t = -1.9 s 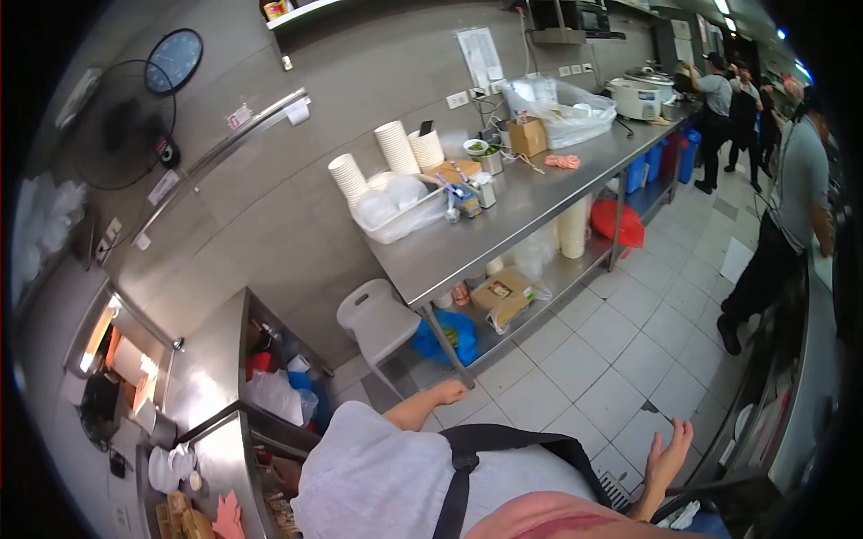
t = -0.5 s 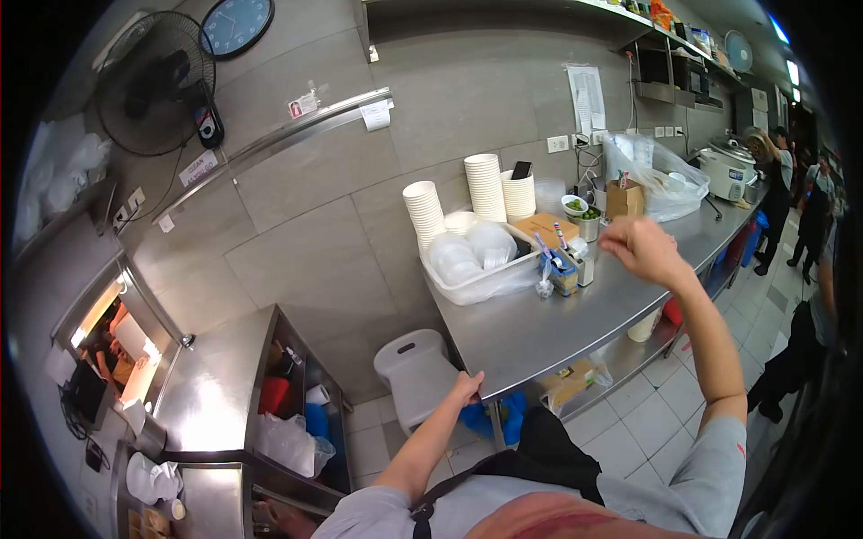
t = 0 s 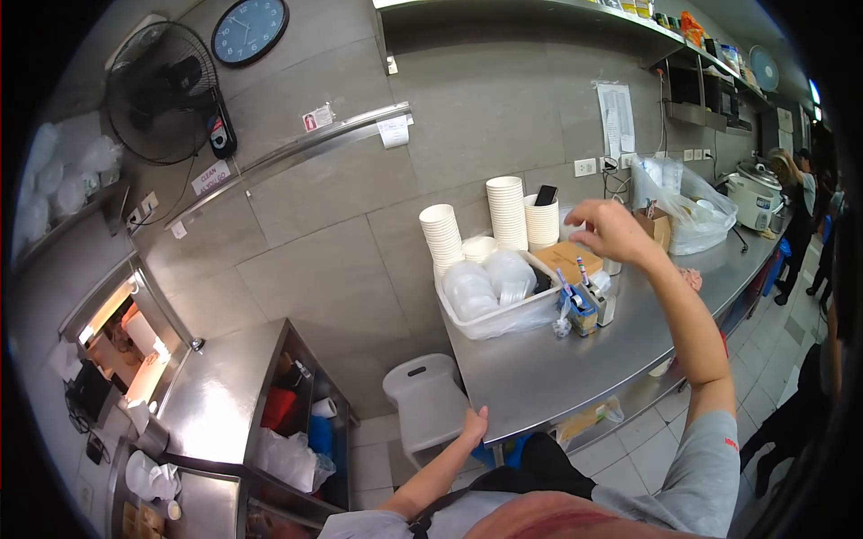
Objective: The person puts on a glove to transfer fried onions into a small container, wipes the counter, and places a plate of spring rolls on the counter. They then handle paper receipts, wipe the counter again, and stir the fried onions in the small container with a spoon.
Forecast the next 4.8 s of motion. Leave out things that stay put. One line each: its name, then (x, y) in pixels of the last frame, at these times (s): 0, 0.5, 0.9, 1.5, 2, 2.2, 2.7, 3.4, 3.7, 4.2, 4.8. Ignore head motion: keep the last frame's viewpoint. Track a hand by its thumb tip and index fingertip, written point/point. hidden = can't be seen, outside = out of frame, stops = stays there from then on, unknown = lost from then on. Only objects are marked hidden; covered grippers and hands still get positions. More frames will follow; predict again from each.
white paper receipt: hidden hidden hidden hidden hidden hidden (73, 362) (71, 347) (143, 320) (243, 312) (272, 186)
white paper receipt: hidden hidden hidden hidden hidden hidden hidden (58, 356) (122, 339) (240, 313) (255, 348)
left hand: (486, 402)/(476, 405) (485, 402)/(468, 404) (485, 405)/(470, 408) (385, 457)/(381, 455) (204, 375)/(207, 373) (155, 373)/(154, 372) (81, 370)/(70, 376) (71, 351)/(69, 355) (139, 329)/(142, 333) (227, 314)/(241, 303) (255, 349)/(265, 354)
right hand: (576, 234)/(575, 222) (577, 324)/(567, 305) (580, 405)/(580, 395) (580, 406)/(586, 397) (552, 410)/(555, 404) (491, 407)/(493, 401) (349, 397)/(342, 381) (206, 375)/(199, 364) (171, 327)/(164, 307) (245, 303)/(238, 301) (275, 180)/(276, 177)

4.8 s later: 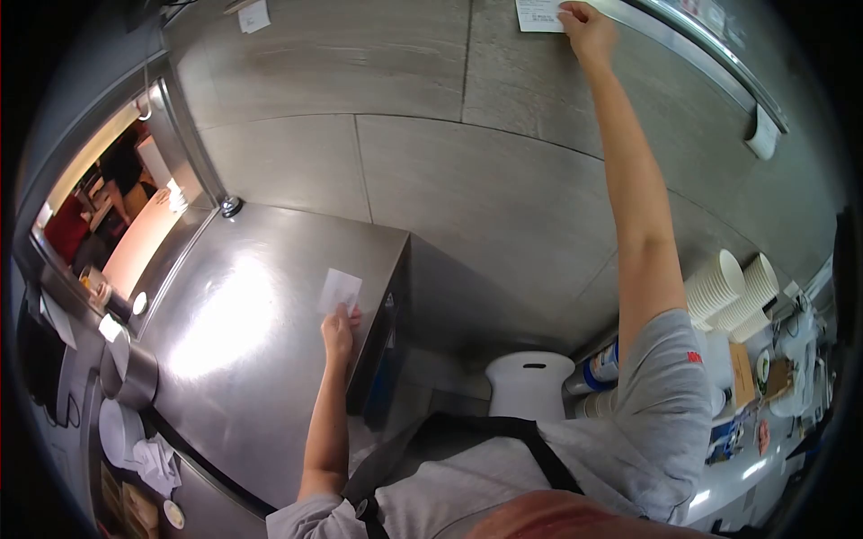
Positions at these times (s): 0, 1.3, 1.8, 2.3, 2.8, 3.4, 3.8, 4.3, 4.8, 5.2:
white paper receipt: (340, 291) (600, 529) outside outside hidden hidden hidden hidden hidden hidden
left hand: (341, 299)/(357, 306) outside/(598, 524) outside outside unknown
right hand: (561, 10)/(560, 5) outside outside outside unknown

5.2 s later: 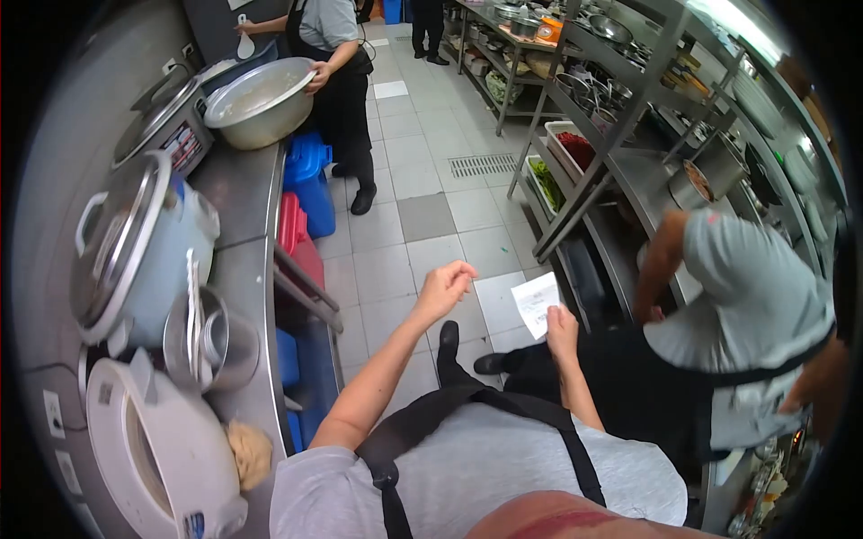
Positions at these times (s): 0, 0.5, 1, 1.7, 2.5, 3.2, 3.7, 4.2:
white paper receipt: (537, 303) (492, 136) (497, 81) (516, 5) outside hidden hidden hidden
left hand: (465, 274)/(471, 275) (341, 274)/(342, 279) (391, 138)/(392, 140) (403, 117)/(403, 118) (432, 52)/(432, 54) (428, 56)/(428, 58) unknown
right hand: (552, 302)/(547, 302) (506, 131)/(504, 136) (506, 82)/(508, 75) (517, 10)/(517, 7) outside outside unknown

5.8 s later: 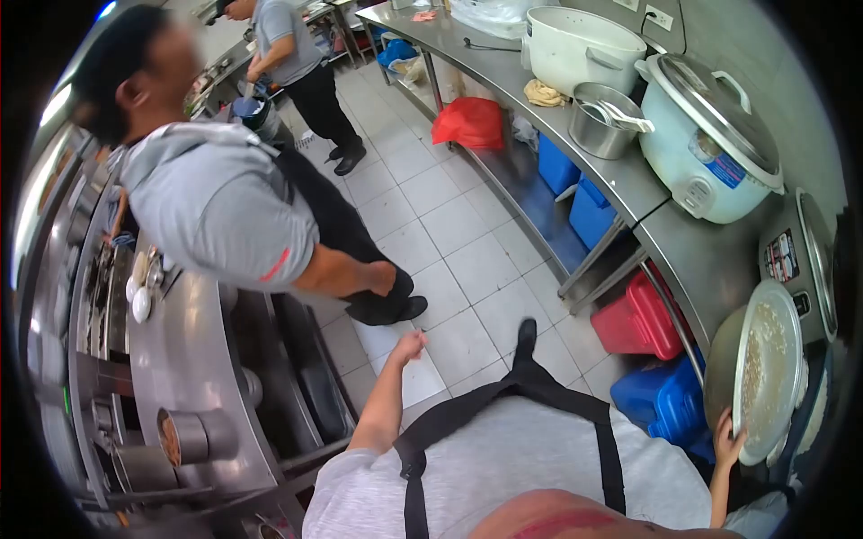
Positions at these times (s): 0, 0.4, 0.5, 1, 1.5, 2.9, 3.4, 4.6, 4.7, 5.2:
left hand: (420, 338)/(425, 339) (439, 280)/(446, 278) (436, 279)/(442, 277) (415, 212)/(418, 215) (378, 174)/(380, 177) (347, 81)/(348, 84) (334, 79)/(335, 81) (308, 29)/(309, 30) (304, 25)/(305, 26) (309, 18)/(305, 18)
right hand: (745, 424)/(734, 408) (571, 282)/(574, 289) (543, 222)/(545, 226) (465, 75)/(465, 76) (435, 46)/(435, 50) (414, 6)/(418, 6) (365, 16)/(367, 16) (334, 4)/(335, 4) (329, 5)/(329, 5) (324, 9)/(324, 9)

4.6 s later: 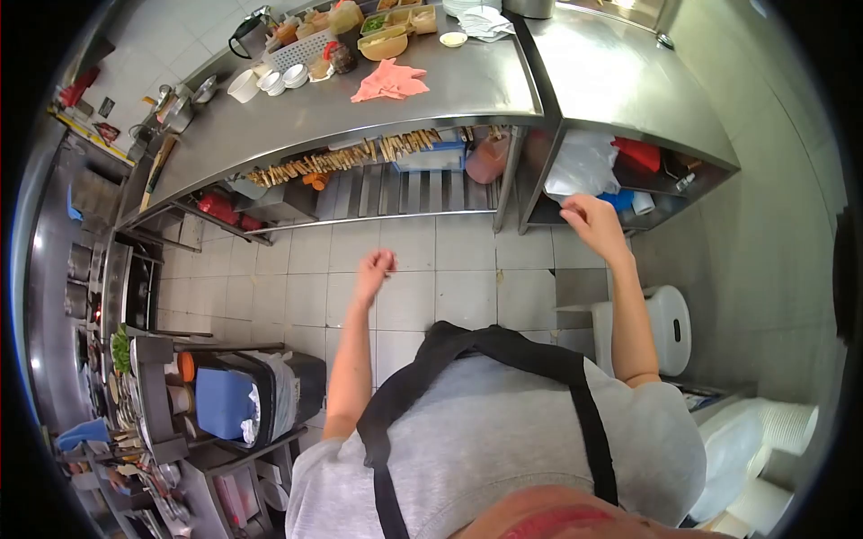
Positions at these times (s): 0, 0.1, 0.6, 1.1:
pink cleaning cloth: (390, 82) (390, 82) (410, 66) (429, 53)
left hand: (389, 249)/(392, 254) (376, 198)/(380, 203) (426, 77)/(417, 63) (448, 64)/(441, 52)
right hand: (567, 210)/(571, 204) (536, 180)/(538, 174) (501, 114)/(503, 113) (508, 90)/(509, 93)

